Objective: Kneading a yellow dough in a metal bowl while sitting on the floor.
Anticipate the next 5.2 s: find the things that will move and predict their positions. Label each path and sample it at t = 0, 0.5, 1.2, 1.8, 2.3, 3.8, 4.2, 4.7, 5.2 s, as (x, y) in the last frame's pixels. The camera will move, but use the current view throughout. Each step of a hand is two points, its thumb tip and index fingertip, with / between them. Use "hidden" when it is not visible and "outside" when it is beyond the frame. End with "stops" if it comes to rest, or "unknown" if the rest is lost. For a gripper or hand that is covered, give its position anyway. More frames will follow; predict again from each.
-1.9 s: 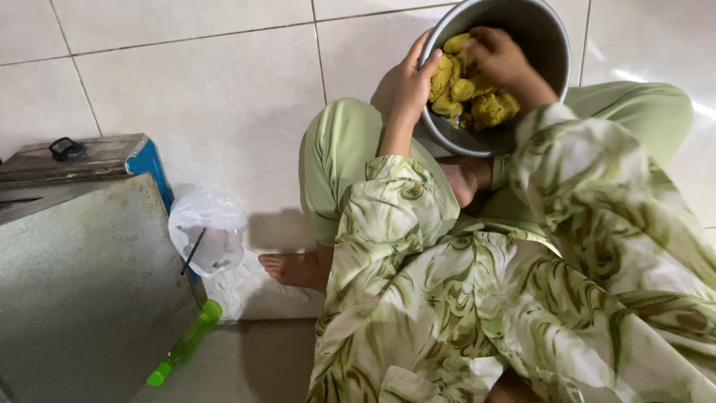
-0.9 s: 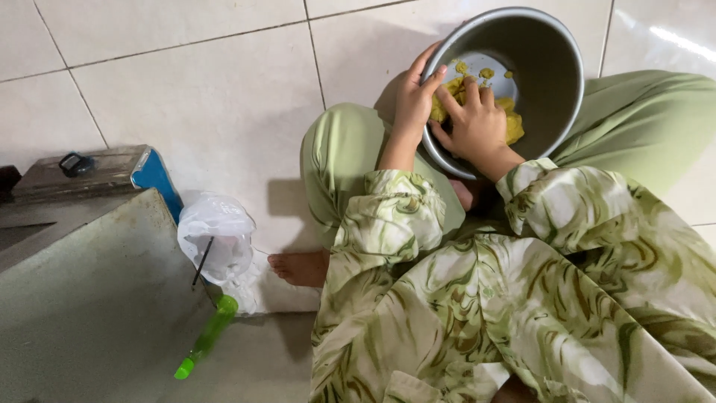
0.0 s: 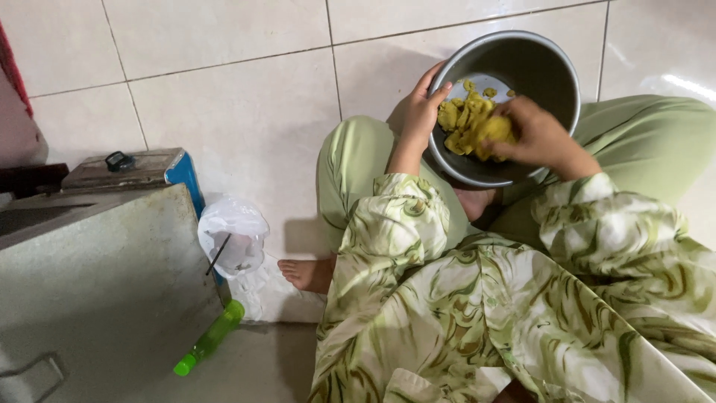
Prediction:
round metal bowl: (503, 109) (508, 106) (506, 106) (493, 122) (498, 120) (498, 127) (497, 134) (496, 127) (505, 130)
yellow dough: (475, 125) (483, 118) (481, 118) (465, 136) (470, 131) (465, 127) (468, 131) (462, 132) (476, 130)
right hand: (489, 148)/(498, 115) (444, 133)/(453, 106) (450, 119)/(456, 104) (446, 121)/(457, 86) (455, 168)/(451, 128) (443, 158)/(450, 104) (428, 142)/(452, 104) (454, 168)/(447, 123) (441, 159)/(443, 113)

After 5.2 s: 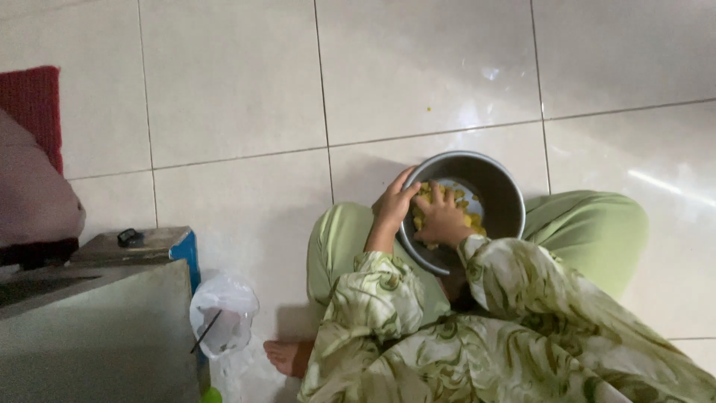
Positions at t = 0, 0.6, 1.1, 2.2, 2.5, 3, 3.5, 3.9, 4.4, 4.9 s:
round metal bowl: (462, 213) (461, 213) (460, 210) (462, 210) (463, 216) (463, 214) (467, 212) (470, 213) (452, 217) (446, 218)
yellow dough: (445, 214) (442, 219) (442, 204) (440, 213) (444, 222) (443, 210) (453, 212) (448, 213) (438, 218) (432, 223)
left hand: (419, 183)/(417, 167) (422, 180)/(417, 164) (420, 178)/(416, 162) (423, 176)/(419, 162) (424, 177)/(420, 165) (421, 176)/(418, 165) (425, 179)/(420, 170) (419, 200)/(429, 191) (465, 243)/(463, 211) (459, 211)/(462, 190)
right hand: (418, 237)/(418, 200) (423, 221)/(428, 201) (425, 243)/(438, 197) (425, 198)/(441, 172) (434, 205)/(443, 191) (422, 222)/(425, 202) (414, 205)/(423, 197) (432, 212)/(434, 200) (495, 205)/(483, 189) (485, 197)/(491, 170)

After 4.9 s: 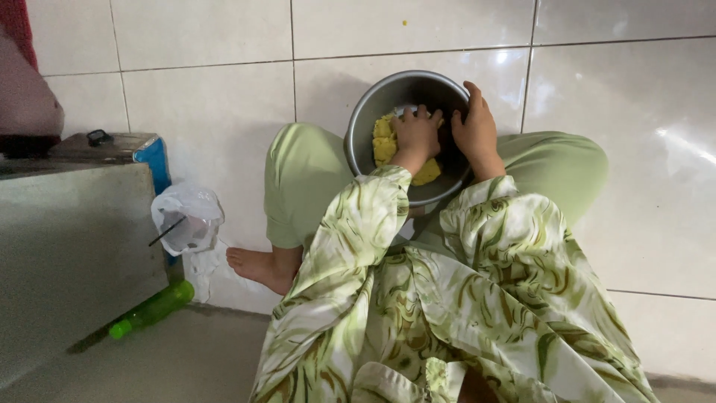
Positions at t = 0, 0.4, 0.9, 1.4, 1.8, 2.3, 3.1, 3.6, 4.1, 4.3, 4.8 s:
yellow dough: (403, 148) (406, 143) (401, 137) (402, 145) (407, 150) (410, 135) (420, 130) (417, 120) (414, 130) (418, 131) (424, 133)
left hand: (432, 136)/(439, 113) (412, 147)/(416, 130) (430, 157)/(422, 133) (420, 128)/(418, 103) (415, 148)/(416, 141) (427, 174)/(438, 136) (442, 148)/(445, 114) (417, 142)/(448, 102) (411, 150)/(433, 128) (389, 167)/(423, 138) (404, 140)/(443, 115)
right hand: (457, 115)/(467, 83) (464, 116)/(468, 84) (464, 115)/(462, 90) (461, 114)/(462, 87) (462, 114)/(464, 92) (472, 106)/(475, 87) (470, 103)/(472, 84) (472, 98)/(477, 81) (466, 101)/(469, 83) (470, 102)/(474, 83) (470, 105)/(475, 88)

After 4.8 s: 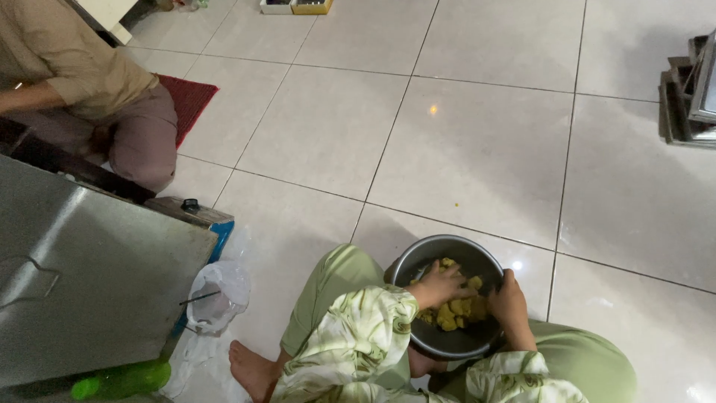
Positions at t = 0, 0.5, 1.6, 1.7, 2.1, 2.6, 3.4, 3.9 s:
yellow dough: (452, 299) (452, 303) (441, 290) (439, 286) (440, 283) (448, 296) (448, 289) (446, 289)
left hand: (433, 299)/(471, 291) (446, 292)/(459, 290) (441, 320)/(455, 310) (462, 322)/(463, 315) (471, 306)/(472, 302) (428, 330)/(450, 307) (467, 330)/(476, 318) (468, 333)/(477, 325)

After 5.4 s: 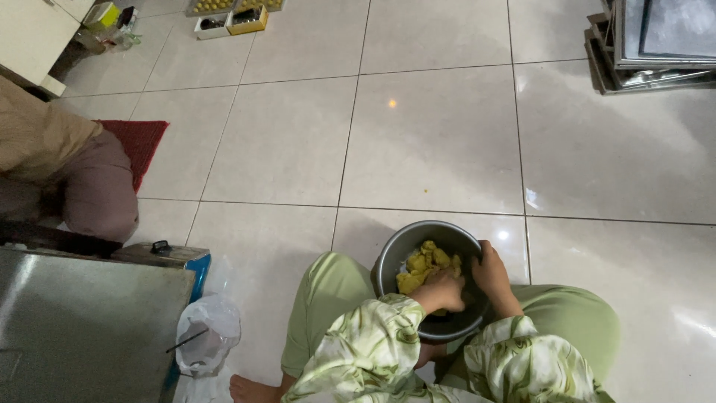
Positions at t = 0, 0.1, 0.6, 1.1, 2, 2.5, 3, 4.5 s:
yellow dough: (426, 271) (428, 274) (425, 277) (428, 277) (432, 273) (425, 277) (422, 281) (426, 289)
left hand: (461, 305)/(459, 285) (460, 320)/(462, 295) (461, 290)/(463, 283) (421, 311)/(438, 286) (470, 291)/(462, 276) (457, 299)/(458, 303) (438, 322)/(444, 318) (458, 294)/(453, 265)

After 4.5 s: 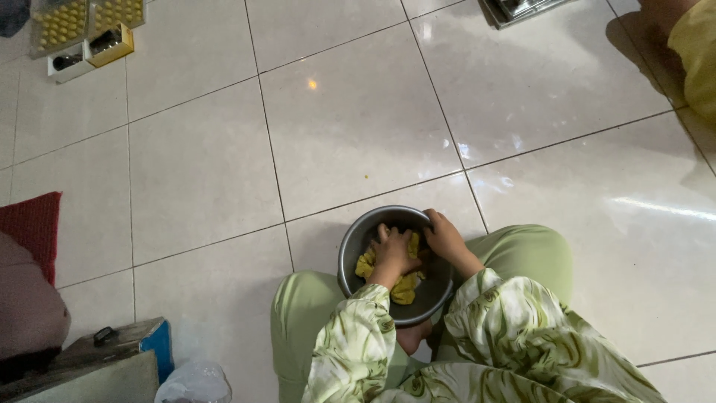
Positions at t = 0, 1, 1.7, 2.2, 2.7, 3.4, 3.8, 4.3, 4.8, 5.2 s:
left hand: (421, 262)/(409, 235) (414, 263)/(401, 233) (411, 266)/(405, 252) (424, 263)/(419, 253) (405, 258)/(401, 248) (431, 283)/(419, 257) (421, 264)/(421, 257) (424, 272)/(415, 249) (427, 260)/(422, 245) (413, 267)/(413, 254)

